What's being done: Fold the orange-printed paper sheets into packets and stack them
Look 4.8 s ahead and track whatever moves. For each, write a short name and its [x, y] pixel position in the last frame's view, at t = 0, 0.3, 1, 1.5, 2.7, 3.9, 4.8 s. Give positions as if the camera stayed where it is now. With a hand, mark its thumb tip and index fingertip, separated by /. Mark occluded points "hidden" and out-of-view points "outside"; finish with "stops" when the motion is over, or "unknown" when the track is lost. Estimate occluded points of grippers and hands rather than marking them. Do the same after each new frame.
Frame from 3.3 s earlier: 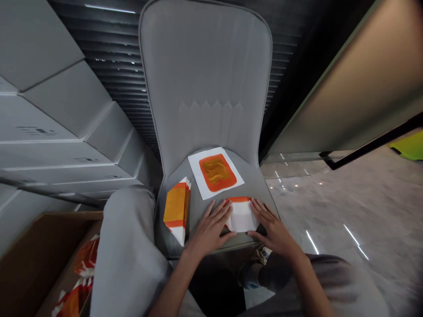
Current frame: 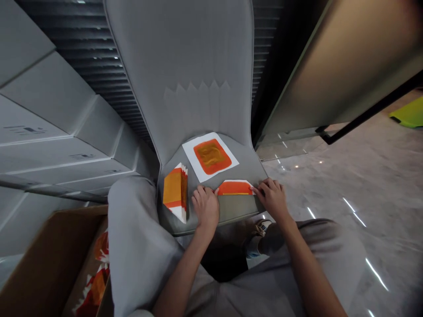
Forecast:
orange-printed paper sheet: [235, 188] [234, 187] [232, 186] [237, 188] [233, 188] [233, 188] [232, 196]
left hand: [216, 190]/[210, 193] [215, 188]/[207, 192] [255, 208]/[252, 188] [247, 200]/[227, 179] [240, 204]/[216, 182] [226, 193]/[224, 184] [240, 209]/[235, 186]
right hand: [254, 187]/[259, 192] [255, 187]/[260, 192] [256, 185]/[263, 192] [257, 186]/[264, 189] [244, 198]/[249, 180] [245, 196]/[240, 185] [235, 206]/[230, 188]

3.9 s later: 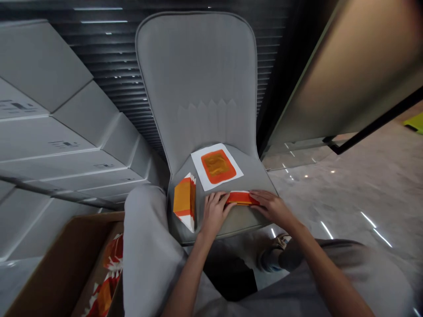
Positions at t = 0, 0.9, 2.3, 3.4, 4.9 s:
orange-printed paper sheet: [241, 198] [240, 206] [242, 213] [230, 213] [230, 207]
left hand: [234, 203]/[231, 194] [247, 219]/[242, 195] [248, 232]/[220, 202] [221, 213]/[223, 217] [220, 201]/[223, 209]
right hand: [253, 206]/[247, 195] [242, 216]/[237, 198] [266, 210]/[270, 194] [221, 208]/[224, 208] [224, 195]/[223, 198]

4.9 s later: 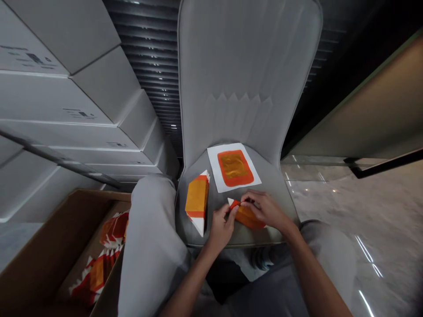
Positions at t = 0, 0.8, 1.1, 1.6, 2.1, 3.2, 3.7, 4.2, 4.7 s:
left hand: [237, 208]/[237, 216] [239, 219]/[236, 199] [241, 219]/[238, 198] [239, 220]/[244, 201] [241, 219]/[241, 200] [238, 222]/[231, 199] [243, 226]/[235, 200] [241, 222]/[238, 205] [237, 219]/[239, 211]
right hand: [243, 202]/[241, 204] [240, 208]/[235, 203] [248, 221]/[241, 203] [247, 225]/[243, 203] [271, 216]/[270, 199] [267, 200]/[266, 193] [297, 186]/[262, 173] [294, 182]/[260, 168] [250, 214]/[244, 197]

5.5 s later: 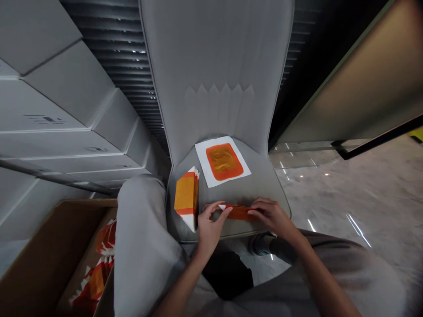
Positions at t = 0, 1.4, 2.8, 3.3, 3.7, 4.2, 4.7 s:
orange-printed paper sheet: [241, 212] [241, 208] [241, 207] [240, 206] [231, 183] [185, 198] [187, 199]
left hand: [229, 207]/[224, 207] [233, 215]/[238, 200] [230, 212]/[217, 194] [228, 214]/[216, 196] [227, 216]/[217, 198] [233, 217]/[221, 200] [234, 216]/[215, 197]
right hand: [250, 211]/[249, 214] [261, 203]/[254, 199] [264, 209]/[266, 191] [246, 207]/[245, 202] [229, 188]/[236, 194] [182, 195]/[194, 205] [185, 198]/[197, 207]

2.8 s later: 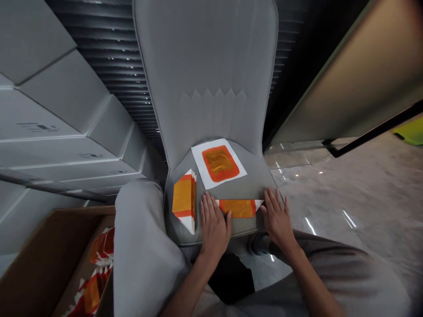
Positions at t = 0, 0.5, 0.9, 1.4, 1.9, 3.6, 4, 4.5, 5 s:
orange-printed paper sheet: [238, 208] [237, 207] [226, 185] [181, 202] [183, 202] [182, 205] [182, 201] stops
orange-printed paper sheet: [219, 163] [219, 163] [219, 163] [219, 163] [219, 163] [219, 163] [219, 164] [218, 168] [241, 151]
left hand: [228, 213]/[214, 195] [226, 215]/[213, 198] [224, 217]/[215, 200] [230, 218]/[218, 201] [231, 217]/[213, 199] [231, 218]/[223, 202] [228, 216]/[218, 201] [230, 210]/[221, 195] [223, 210]/[210, 192]
right hand: [260, 208]/[262, 191] [243, 207]/[242, 202] [226, 189]/[232, 195] [179, 198]/[192, 207] [182, 200]/[195, 209] [184, 198]/[176, 179] [223, 183]/[216, 173] [223, 185]/[216, 176] [256, 161]/[252, 161]

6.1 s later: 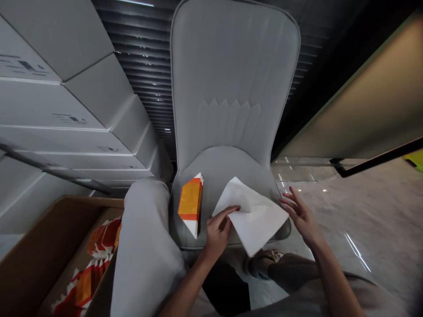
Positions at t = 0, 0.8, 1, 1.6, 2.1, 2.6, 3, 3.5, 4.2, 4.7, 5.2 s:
orange-printed paper sheet: [251, 214] [254, 208] [269, 219] [254, 212] [252, 212] [252, 213] [250, 209] [249, 207] stops
left hand: [231, 217]/[237, 210] [233, 210]/[234, 210] [235, 216]/[242, 214] [234, 234]/[249, 226] [239, 236]/[242, 229] [237, 222]/[233, 213] [235, 215]/[228, 194] [250, 220]/[249, 204] [252, 218]/[256, 202] stops
right hand: [284, 205]/[290, 187] [282, 207]/[273, 196] [290, 207]/[285, 203] [279, 220]/[267, 220] [275, 222]/[266, 210] [273, 216]/[283, 226] [268, 208]/[276, 217] [264, 204]/[272, 214] [262, 201]/[273, 210] [266, 196]/[270, 208] [265, 195]/[270, 208]

